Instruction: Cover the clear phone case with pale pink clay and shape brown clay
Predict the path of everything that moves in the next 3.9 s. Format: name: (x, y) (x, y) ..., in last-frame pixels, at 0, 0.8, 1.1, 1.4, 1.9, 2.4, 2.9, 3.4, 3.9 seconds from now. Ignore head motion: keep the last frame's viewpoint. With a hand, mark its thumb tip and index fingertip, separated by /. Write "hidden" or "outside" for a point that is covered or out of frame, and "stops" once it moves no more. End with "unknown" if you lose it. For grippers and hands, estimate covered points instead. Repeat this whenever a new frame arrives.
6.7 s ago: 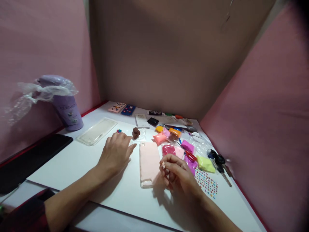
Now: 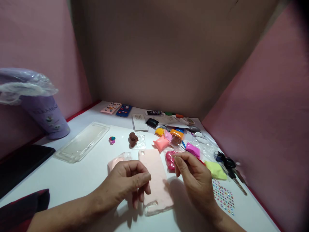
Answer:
phone case covered in pale pink clay: (155, 180) (155, 180) (155, 180) (155, 180) (155, 180) (155, 180) (152, 182) (162, 183) (165, 181)
small bit of pale pink clay: hidden hidden hidden hidden hidden hidden hidden (144, 178) (154, 199)
left hand: (153, 172)/(147, 182) (152, 180)/(148, 180) (150, 178)/(148, 179) (149, 178)/(148, 178) (149, 178)/(147, 178) (142, 170)/(141, 181) (143, 169)/(141, 177) (147, 171)/(143, 179) (152, 191)/(157, 201)
right hand: (175, 160)/(172, 161) (187, 155)/(183, 153) (181, 159)/(179, 161) (182, 159)/(179, 161) (197, 152)/(188, 148) (172, 167)/(172, 176) (167, 168)/(166, 181) (172, 166)/(160, 169) (173, 163)/(159, 164)

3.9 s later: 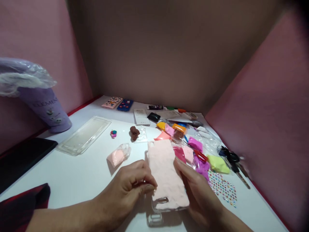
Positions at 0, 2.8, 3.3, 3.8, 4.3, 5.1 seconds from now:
phone case covered in pale pink clay: (166, 174) (172, 165) (171, 164) (159, 160) (151, 158) (152, 158)
left hand: (153, 183)/(158, 193) (161, 186)/(156, 190) (158, 182)/(158, 184) (156, 172)/(151, 177) (154, 171)/(144, 171) (155, 173)/(144, 172)

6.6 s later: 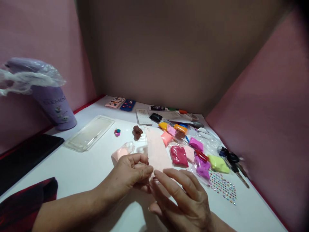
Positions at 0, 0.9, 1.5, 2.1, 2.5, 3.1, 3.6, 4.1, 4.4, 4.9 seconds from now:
phone case covered in pale pink clay: (158, 156) (159, 155) (161, 154) (162, 150) (162, 151) (162, 152) (162, 152) (164, 152) (162, 151) (162, 152)
left hand: (158, 167)/(148, 169) (158, 168)/(149, 169) (160, 168)/(151, 169) (160, 168)/(155, 168) (160, 168)/(153, 167) (159, 167)/(154, 167) (156, 160)/(156, 161) (160, 171)/(159, 162) (155, 175)/(158, 161) (152, 177)/(157, 164)
right hand: (155, 206)/(153, 185) (156, 206)/(153, 185) (161, 204)/(158, 186) (163, 203)/(159, 181) (163, 206)/(158, 184) (163, 208)/(158, 184) (187, 151)/(175, 149) (177, 156)/(177, 154) (176, 157)/(176, 155) (176, 159)/(177, 156)

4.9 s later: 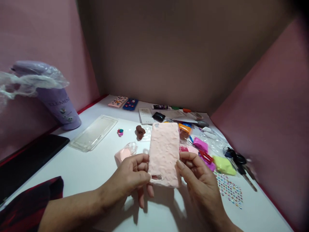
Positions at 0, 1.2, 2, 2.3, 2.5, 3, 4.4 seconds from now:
left hand: (154, 179)/(160, 166) (155, 182)/(162, 164) (155, 182)/(161, 164) (155, 179)/(160, 163) (156, 181)/(161, 164) (157, 171)/(160, 160) (159, 166)/(161, 161)

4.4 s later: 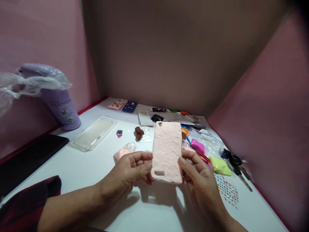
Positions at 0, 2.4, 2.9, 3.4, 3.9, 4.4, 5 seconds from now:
phone case covered in pale pink clay: (167, 151) (147, 142) (146, 143) (147, 144) (148, 148) stops
blue plastic sculpting tool: (188, 140) (188, 140) (188, 140) (188, 140) hidden hidden (183, 161)
left hand: (156, 164)/(159, 159) (138, 140)/(146, 136) (138, 140)/(147, 136) (140, 141)/(148, 136) (142, 142)/(151, 139) stops

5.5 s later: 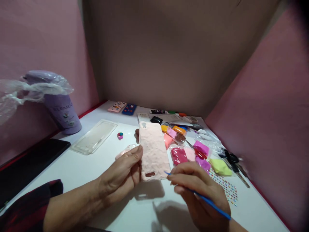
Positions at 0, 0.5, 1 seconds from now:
blue plastic sculpting tool: (198, 195) (180, 202) (180, 202)
right hand: (180, 183)/(171, 180) (178, 200)/(166, 189) (178, 203)/(166, 193)

